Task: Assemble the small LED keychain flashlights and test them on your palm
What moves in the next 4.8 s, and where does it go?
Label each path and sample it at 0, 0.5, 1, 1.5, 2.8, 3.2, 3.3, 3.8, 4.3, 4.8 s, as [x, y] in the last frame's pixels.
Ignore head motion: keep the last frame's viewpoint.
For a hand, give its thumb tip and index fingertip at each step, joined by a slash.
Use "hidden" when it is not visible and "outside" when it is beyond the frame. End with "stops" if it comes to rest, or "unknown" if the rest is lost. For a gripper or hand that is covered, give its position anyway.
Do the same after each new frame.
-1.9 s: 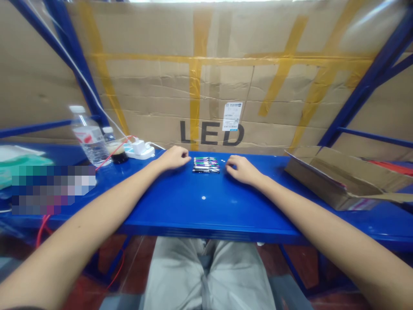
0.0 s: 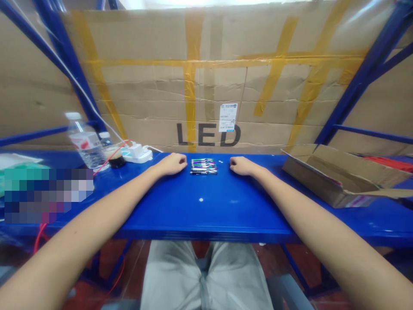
left hand: [186, 164]/[184, 166] [200, 175]/[199, 175] [202, 173]/[203, 173] [205, 167]/[205, 171] [207, 165]/[201, 170] [207, 168]/[202, 167] [206, 169]/[202, 168] [205, 165]/[202, 171] [205, 164]/[201, 172] [205, 163]/[201, 168]
right hand: [232, 167]/[231, 168] [218, 169]/[215, 171] [211, 176]/[212, 177] [211, 169]/[214, 176] [212, 167]/[206, 171] [212, 165]/[205, 168] [212, 166]/[204, 169] [211, 168]/[204, 170] [213, 167]/[206, 169] [214, 161]/[207, 164]

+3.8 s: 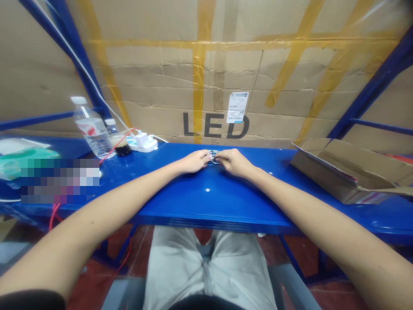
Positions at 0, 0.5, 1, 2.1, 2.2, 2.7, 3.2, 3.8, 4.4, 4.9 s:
black metal barrel: hidden hidden [205, 159] hidden hidden [198, 156] [181, 163] hidden hidden hidden
left hand: [212, 155]/[208, 162] [212, 155]/[207, 162] [212, 154]/[208, 159] [207, 164]/[209, 169] [206, 164]/[209, 167] [195, 159]/[197, 158] [187, 160]/[184, 159] [216, 161]/[212, 154] [212, 155]/[212, 153] [213, 155]/[213, 153]
right hand: [218, 159]/[210, 161] [220, 158]/[212, 160] [221, 152]/[213, 155] [224, 156]/[217, 158] [224, 156]/[217, 158] [224, 157]/[217, 158] [223, 158]/[217, 160] [215, 154]/[218, 161] [216, 157]/[209, 158] [217, 155]/[214, 158]

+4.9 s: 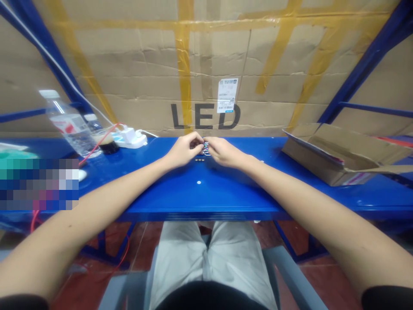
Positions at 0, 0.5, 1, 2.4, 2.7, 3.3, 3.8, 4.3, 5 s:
black flashlight body with clip: [207, 143] [208, 143] [207, 144] [208, 148] [208, 146] [210, 139] [209, 140] [210, 143] [217, 141]
left hand: [203, 146]/[202, 145] [204, 147]/[204, 145] [204, 146]/[206, 145] [203, 148]/[204, 149] [202, 148]/[203, 147] [203, 142]/[201, 140] [202, 140]/[200, 139] [204, 145]/[204, 144] [196, 138]/[195, 135]
right hand: [207, 147]/[204, 150] [207, 147]/[206, 150] [207, 147]/[205, 152] [208, 151]/[208, 157] [209, 147]/[208, 153] [207, 139]/[208, 137] [204, 139]/[208, 137] [205, 145]/[207, 145] [214, 141]/[217, 140]

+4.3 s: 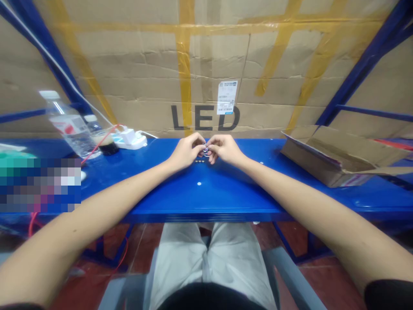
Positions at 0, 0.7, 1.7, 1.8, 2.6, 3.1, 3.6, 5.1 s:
black flashlight body with clip: [210, 145] [217, 143] [218, 162] stops
left hand: [205, 146]/[205, 145] [197, 140]/[196, 136] [201, 151]/[204, 152] [203, 153]/[206, 153] [205, 151]/[207, 145] [200, 147]/[205, 143] [183, 155]/[184, 151] [194, 150]/[194, 150]
right hand: [206, 147]/[207, 146] [214, 142]/[217, 142] [214, 163]/[219, 163] [213, 163]/[218, 163] [205, 153]/[209, 155] [218, 151]/[216, 155] [222, 158]/[222, 160] [215, 147]/[213, 145]

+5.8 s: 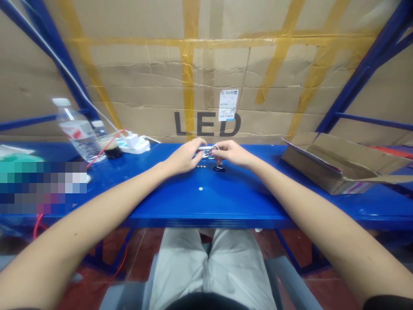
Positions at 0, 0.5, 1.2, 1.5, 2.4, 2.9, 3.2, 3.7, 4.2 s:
silver metal barrel: [202, 149] [203, 150] [204, 150] [199, 152] hidden hidden hidden [178, 148] [178, 164]
left hand: [203, 153]/[206, 149] [204, 152]/[204, 154] [205, 149]/[206, 155] [200, 152]/[203, 153] [202, 161]/[204, 164] [198, 160]/[202, 164] [195, 160]/[201, 164] [176, 151]/[180, 152] [174, 158]/[175, 159]

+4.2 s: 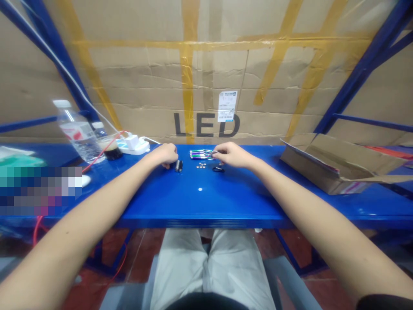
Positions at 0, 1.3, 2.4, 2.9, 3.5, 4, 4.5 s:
silver flashlight body with clip: [214, 152] [211, 145] [211, 150] [211, 151] [211, 153] [212, 152] [221, 150]
left hand: [174, 159]/[175, 160] [203, 147]/[203, 147] [208, 154]/[204, 152] [205, 153]/[203, 150] [208, 157]/[205, 153] [205, 150]/[203, 147] [203, 152]/[202, 150]
right hand: [213, 155]/[217, 161] [207, 145]/[212, 144] [205, 149]/[208, 152] [208, 156]/[209, 153] [206, 155]/[209, 154] [206, 157]/[209, 153] [219, 153]/[222, 149]

